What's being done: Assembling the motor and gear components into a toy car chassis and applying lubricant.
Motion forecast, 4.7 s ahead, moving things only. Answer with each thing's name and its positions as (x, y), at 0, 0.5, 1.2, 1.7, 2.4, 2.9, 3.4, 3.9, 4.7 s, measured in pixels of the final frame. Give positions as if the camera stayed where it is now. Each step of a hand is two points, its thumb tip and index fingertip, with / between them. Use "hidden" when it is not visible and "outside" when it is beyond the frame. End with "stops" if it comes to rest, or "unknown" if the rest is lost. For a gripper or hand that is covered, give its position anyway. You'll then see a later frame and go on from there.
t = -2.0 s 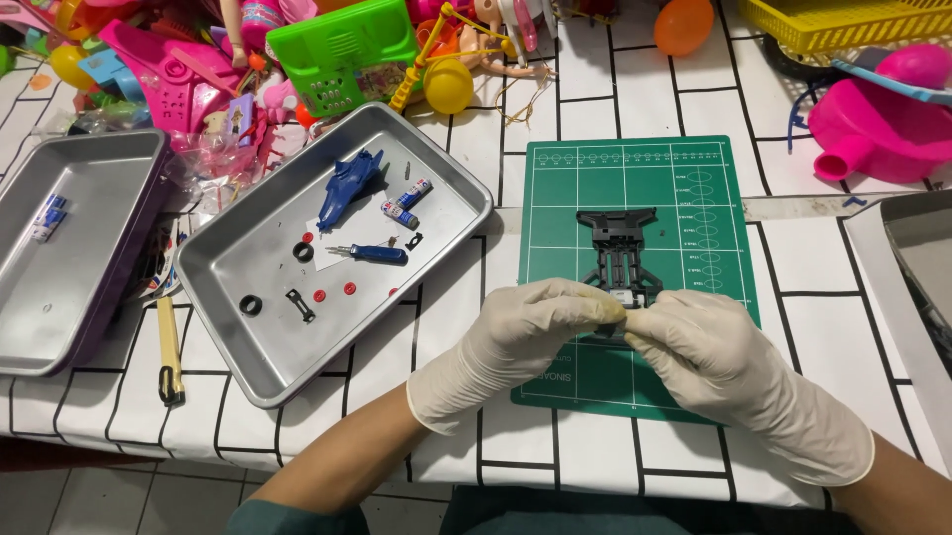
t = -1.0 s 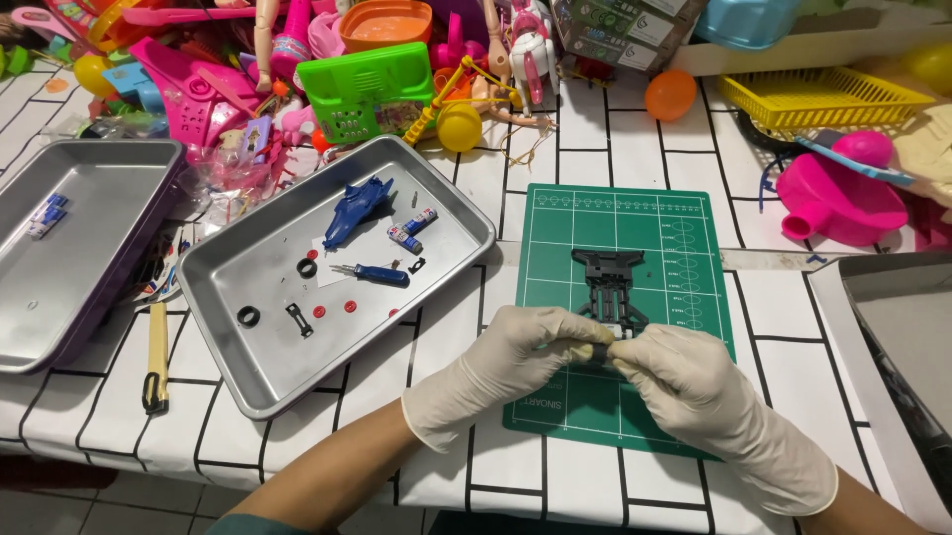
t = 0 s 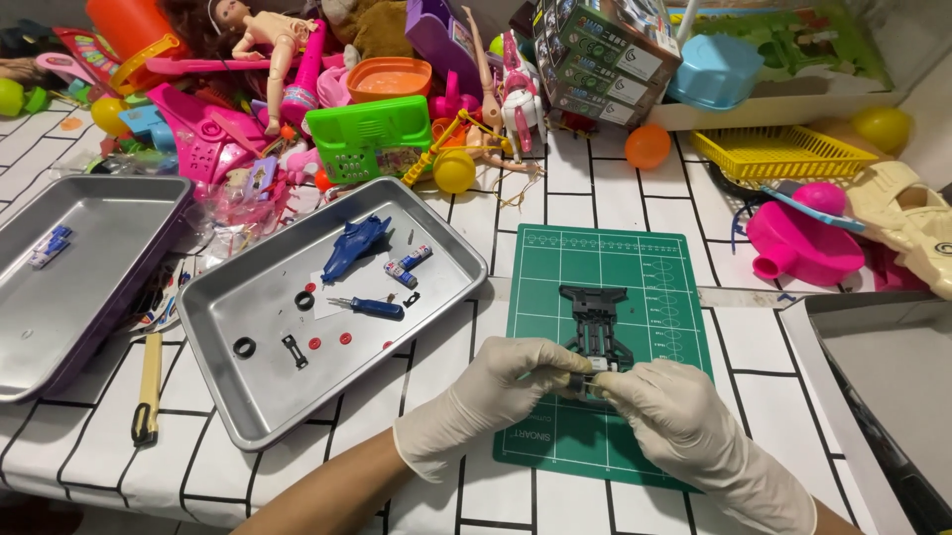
left hand: (570, 379)/(581, 366) (572, 371)/(583, 375) (573, 374)/(585, 366) (566, 373)/(586, 361) (579, 374)/(585, 374) (576, 375)/(576, 381) (575, 378)/(586, 370) (580, 374)/(589, 369) (586, 399)/(584, 375)
right hand: (609, 391)/(599, 380) (615, 381)/(597, 368) (610, 390)/(601, 377) (609, 393)/(601, 376) (613, 392)/(600, 375) (610, 392)/(600, 379) (610, 391)/(600, 380) (608, 384)/(602, 370) (589, 394)/(592, 355)

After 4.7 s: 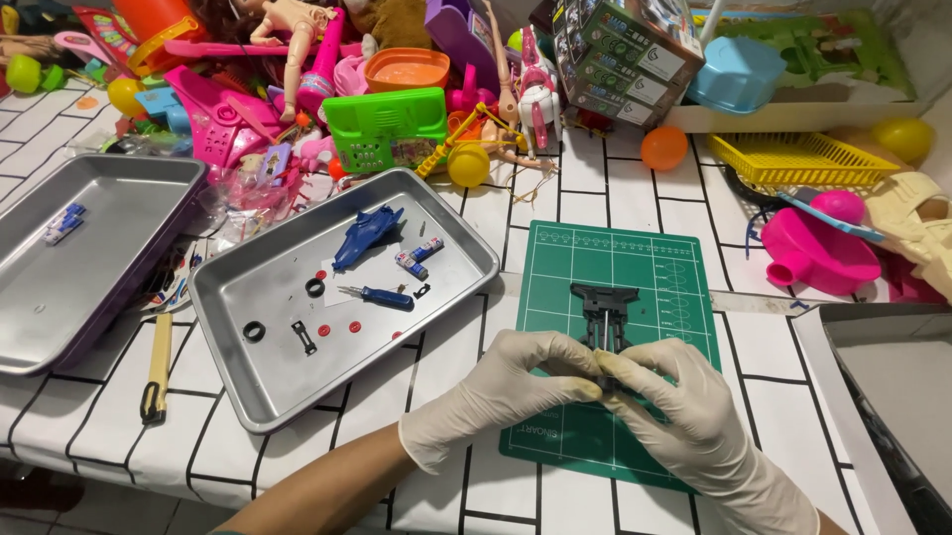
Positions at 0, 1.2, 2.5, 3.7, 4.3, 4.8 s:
small black wheel with metal axle: (605, 382) (614, 379) (631, 354) (620, 368) (620, 368) (616, 386)
black rubber tire: (315, 287) (316, 282) (612, 341) (618, 367) (618, 367) (612, 388)
left hand: (597, 396)/(596, 372) (301, 298)/(330, 298) (601, 351)/(613, 324) (608, 378)/(618, 351) (611, 387)/(620, 351) (609, 380)/(616, 368)
right hand: (600, 391)/(606, 352) (607, 397)/(624, 367) (642, 358)/(641, 351) (629, 371)/(631, 365) (627, 374)/(629, 366) (625, 386)/(623, 376)

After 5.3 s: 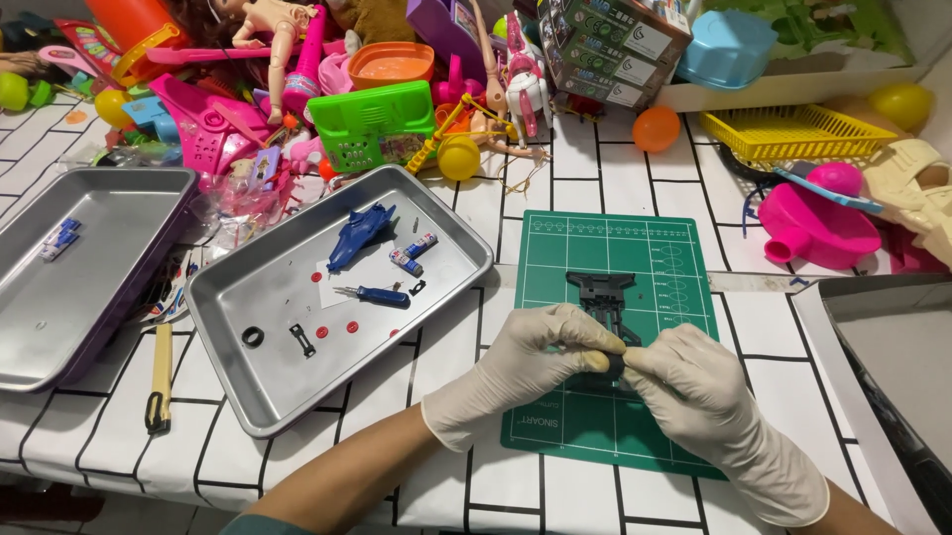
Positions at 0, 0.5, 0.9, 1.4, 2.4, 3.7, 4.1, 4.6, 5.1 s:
left hand: (608, 368)/(615, 346) (609, 390)/(614, 347) (608, 384)/(614, 340) (617, 376)/(621, 339) (608, 384)/(613, 340) (604, 382)/(610, 343) (608, 387)/(613, 344) (605, 377)/(614, 338) (605, 386)/(611, 347)

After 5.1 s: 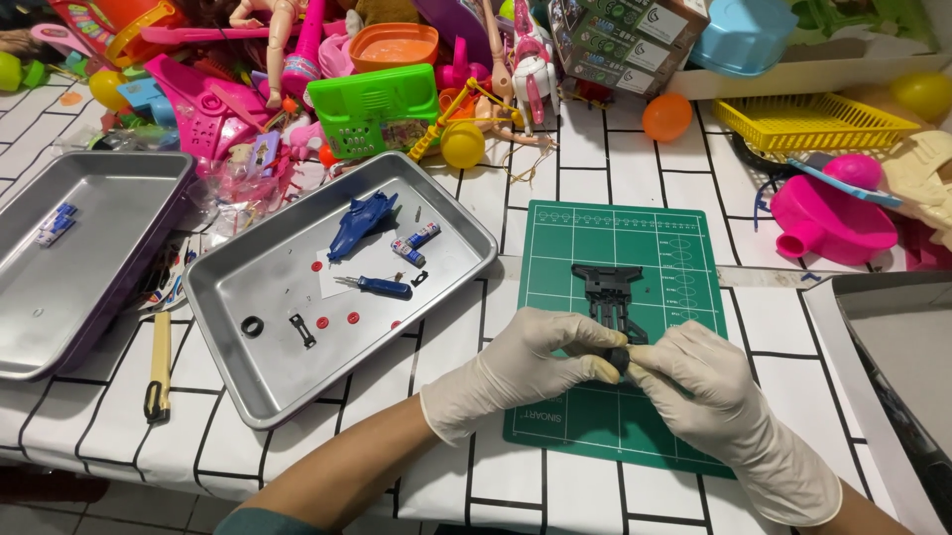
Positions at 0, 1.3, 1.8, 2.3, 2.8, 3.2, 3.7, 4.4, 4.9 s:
left hand: (612, 382)/(618, 342) (619, 364)/(627, 333) (617, 368)/(615, 332) (612, 374)/(612, 339) (607, 359)/(616, 329) (614, 356)/(622, 324) (611, 365)/(623, 339) (611, 369)/(622, 345) (614, 353)/(627, 335)
right hand: (629, 364)/(630, 356) (629, 354)/(633, 351) (628, 359)/(629, 356) (624, 362)/(623, 358) (622, 360)/(626, 357) (628, 355)/(635, 356) (621, 367)/(628, 367) (619, 373)/(629, 376) (632, 350)/(640, 351)

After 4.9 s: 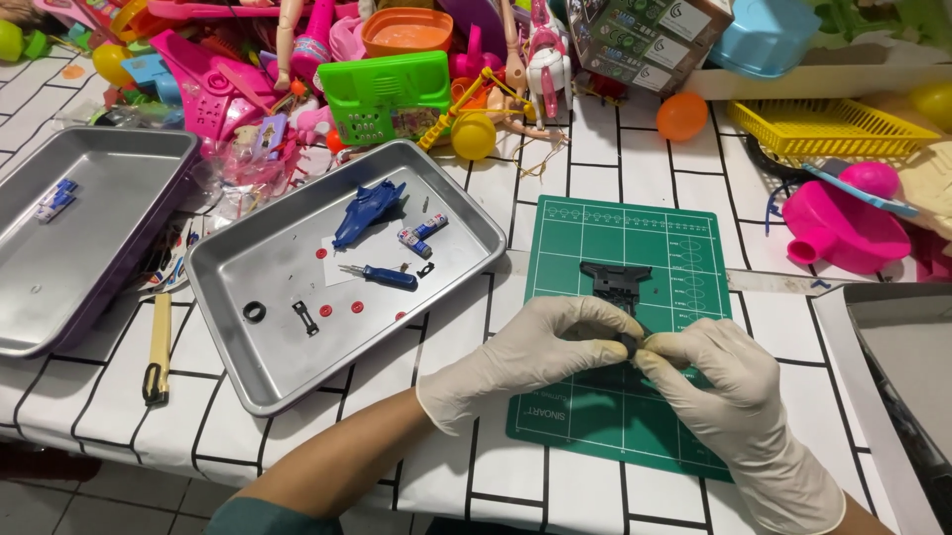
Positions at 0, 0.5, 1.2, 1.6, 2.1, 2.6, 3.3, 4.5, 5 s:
small black wheel with metal axle: (632, 345) (626, 362) (628, 357) (635, 352) hidden hidden hidden hidden (635, 366)
black rubber tire: (629, 345) (623, 362) (621, 364) (629, 362) hidden hidden hidden hidden (633, 369)
left hand: (624, 353)/(638, 335) (622, 378)/(628, 350) (626, 383)/(622, 356) (625, 365)/(633, 344) (631, 382)/(635, 361) (630, 388)/(630, 368) (626, 376)/(629, 363) (627, 376)/(629, 365) (628, 373)/(640, 340)
right hand: (641, 350)/(651, 352) (640, 353)/(644, 330) (619, 382)/(627, 363) (620, 377)/(630, 356) (603, 400)/(633, 377) (610, 384)/(640, 391) (611, 385)/(642, 390) (612, 387)/(636, 392) (621, 382)/(641, 384)

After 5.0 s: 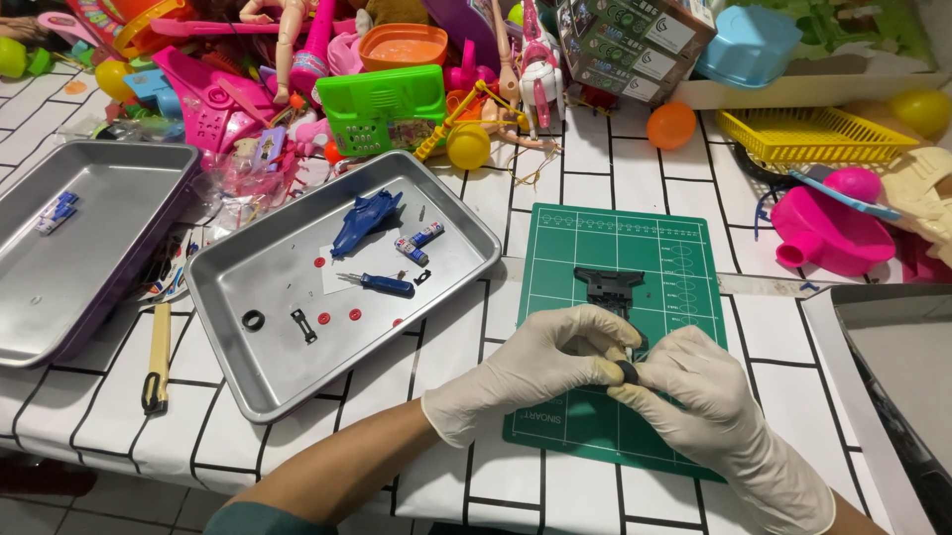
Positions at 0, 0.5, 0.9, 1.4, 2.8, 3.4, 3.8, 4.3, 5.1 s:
small black wheel with metal axle: (628, 369) (628, 364) (633, 363) (631, 361) (629, 336) (648, 310) (650, 314) (651, 312) (657, 297)
black rubber tire: (626, 372) (625, 369) (633, 363) (631, 361) (629, 336) hidden hidden hidden hidden
left hand: (621, 375)/(632, 343) (621, 376)/(621, 354) (622, 378)/(629, 323) (621, 369)/(628, 348) (619, 356)/(618, 326) (538, 265)/(518, 261) (486, 242)/(468, 248) (348, 350)/(363, 347) (266, 309)/(265, 291)
right hand: (614, 384)/(634, 386) (615, 382)/(631, 378) (627, 377)/(635, 365) (623, 375)/(632, 365) (644, 349)/(645, 320) (663, 328)/(658, 314) (669, 323)/(666, 318) (678, 319)/(664, 310) (684, 305)/(669, 296)

